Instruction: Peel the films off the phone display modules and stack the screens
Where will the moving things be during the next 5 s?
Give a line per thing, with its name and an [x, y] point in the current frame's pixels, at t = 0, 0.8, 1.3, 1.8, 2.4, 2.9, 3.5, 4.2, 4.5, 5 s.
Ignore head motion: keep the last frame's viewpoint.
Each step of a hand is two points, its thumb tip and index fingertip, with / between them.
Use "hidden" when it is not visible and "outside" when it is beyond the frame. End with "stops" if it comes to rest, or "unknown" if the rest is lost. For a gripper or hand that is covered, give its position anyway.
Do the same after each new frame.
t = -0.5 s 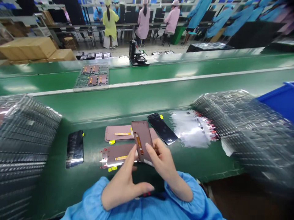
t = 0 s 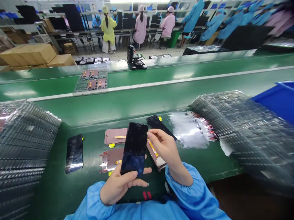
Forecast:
black display module with yellow tab: [135, 150] [125, 145] [126, 149] [127, 152] [138, 157] [140, 153] [125, 168] [72, 154] [74, 150] [71, 154]
black display module with yellow tab: [156, 154] [156, 154] [156, 154] [156, 154] [156, 154] [156, 154] [156, 154] [154, 149] [156, 147] [125, 148]
left hand: [138, 171]/[141, 159] [129, 164]/[132, 154] [131, 175]/[136, 161] [132, 175]/[138, 160] [131, 159]/[142, 156] [128, 159]/[143, 157] [128, 175]/[136, 158] [69, 151]/[66, 147] [76, 149]/[71, 143] [135, 165]/[135, 149]
right hand: [148, 133]/[147, 133] [158, 193]/[161, 200] [164, 165]/[165, 172] [166, 163]/[167, 169] [133, 133]/[139, 138] [142, 126]/[148, 133] [136, 146]/[134, 142] [155, 149]/[165, 153] [160, 145]/[170, 150] [132, 174]/[128, 159]

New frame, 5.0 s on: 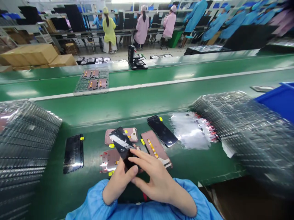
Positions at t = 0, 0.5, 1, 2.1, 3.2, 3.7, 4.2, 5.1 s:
black display module with yellow tab: [125, 149] [135, 157] [123, 148] [131, 157] [139, 159] [85, 149] [67, 155] [65, 156]
black display module with yellow tab: [155, 149] [155, 149] [155, 149] [155, 149] [155, 149] [155, 149] [156, 149] [162, 144]
left hand: [135, 166]/[135, 149] [139, 167]/[142, 163] [129, 165]/[133, 155] [134, 182]/[142, 170] [134, 160]/[143, 157] [86, 152]/[85, 144] [68, 154]/[60, 150] [143, 168]/[140, 149]
right hand: [132, 175]/[128, 160] [144, 140]/[141, 141] [156, 176]/[157, 183] [162, 166]/[159, 170] [132, 132]/[132, 129] [154, 140]/[155, 140] [158, 147]/[167, 153] [161, 144]/[162, 149]

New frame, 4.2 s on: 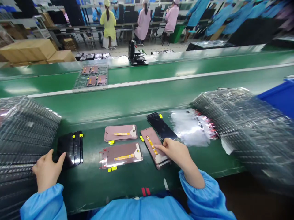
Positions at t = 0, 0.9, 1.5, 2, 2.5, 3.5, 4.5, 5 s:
black display module with yellow tab: [155, 146] [158, 140] [143, 156] [130, 147] [130, 154] [133, 159] [138, 158] [70, 147]
left hand: [67, 151]/[59, 146] [142, 164]/[140, 146] [141, 166]/[144, 161] [134, 156]/[135, 150] [137, 176]/[140, 163] [131, 162]/[140, 158] [135, 159]/[144, 161] [73, 148]/[69, 141]
right hand: [157, 144]/[166, 149] [160, 140]/[161, 146] [149, 133]/[148, 136] [131, 195]/[135, 197] [174, 174]/[173, 177] [164, 154]/[164, 163] [139, 129]/[143, 135] [159, 145]/[168, 151]

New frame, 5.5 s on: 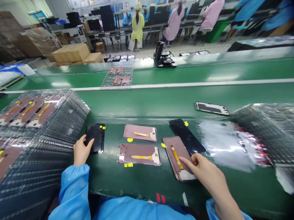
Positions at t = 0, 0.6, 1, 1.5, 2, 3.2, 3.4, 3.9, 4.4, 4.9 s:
black display module with yellow tab: [94, 138] [99, 131] [99, 136] [99, 136] [99, 136] [99, 136] [99, 136] [99, 136] [99, 136] hidden
black display module with yellow tab: [179, 158] [187, 154] [162, 145] [154, 148] hidden [161, 154] [162, 159] [147, 148] [91, 135] hidden
left hand: [93, 139]/[88, 135] [103, 137]/[95, 128] [141, 152]/[138, 139] [149, 154]/[155, 152] unknown
right hand: [180, 156]/[195, 166] [190, 151]/[194, 155] [169, 145]/[167, 145] [172, 139]/[171, 134] [151, 183]/[151, 187] [157, 140]/[161, 147] [155, 130]/[159, 137] [171, 124]/[175, 133] [143, 139]/[138, 133] [152, 135]/[144, 132]

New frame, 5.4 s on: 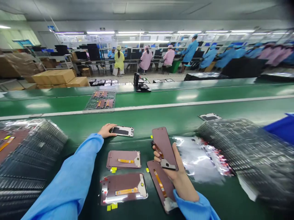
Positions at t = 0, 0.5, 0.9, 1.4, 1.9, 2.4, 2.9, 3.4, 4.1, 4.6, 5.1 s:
copper-backed display module with flex cable: [164, 148] [170, 156] [138, 180] [132, 191] [125, 198] [124, 199] [127, 199] [128, 198] [116, 183] [123, 166] [124, 164]
white and black phone frame: [122, 131] [93, 166] [116, 206] [114, 211] [116, 206] [115, 207] [120, 205] [122, 203] [110, 188] [121, 169] [123, 166]
left hand: [117, 130]/[117, 126] [91, 144]/[90, 131] [106, 203]/[108, 163] [114, 214]/[116, 166] [120, 215]/[118, 166] [121, 214]/[119, 166] outside/[120, 169] outside/[118, 169] [103, 163]/[112, 159] [132, 197]/[131, 202] [131, 193]/[129, 208]
right hand: [171, 144]/[154, 146] [178, 153]/[162, 144] [147, 207]/[139, 170] [137, 213]/[131, 180] [133, 217]/[128, 184] [133, 216]/[129, 184] [134, 217]/[129, 188] outside/[127, 189] [141, 189]/[135, 197] [145, 182]/[139, 185] [144, 178]/[141, 187]

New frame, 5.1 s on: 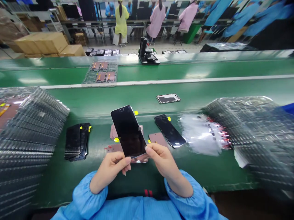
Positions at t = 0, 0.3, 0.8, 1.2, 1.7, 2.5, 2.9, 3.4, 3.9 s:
copper-backed display module with flex cable: [129, 131] [119, 132] [96, 106] [67, 106] stops
copper-backed display module with flex cable: [115, 150] [115, 150] [126, 156] [127, 140] [138, 166] [138, 174] [139, 175] [126, 144] [121, 139]
white and black phone frame: [129, 133] [119, 133] [96, 107] [67, 106] stops
clear protective film: hidden hidden hidden hidden [138, 165] [138, 172] [139, 169] [160, 186] [193, 123]
left hand: [133, 158]/[130, 168] [113, 119]/[116, 119] [91, 98]/[90, 96] [130, 150]/[130, 137] [136, 156]/[140, 149] [139, 165]/[140, 167] [134, 155]/[141, 153] [121, 130]/[121, 130] [115, 129]/[115, 124]
right hand: [146, 146]/[142, 153] [139, 144]/[133, 147] [134, 163]/[130, 156] [137, 157]/[133, 147] [145, 136]/[140, 135] [138, 145]/[134, 145] [142, 171]/[131, 165] [188, 199]/[176, 194] [210, 104]/[212, 103]

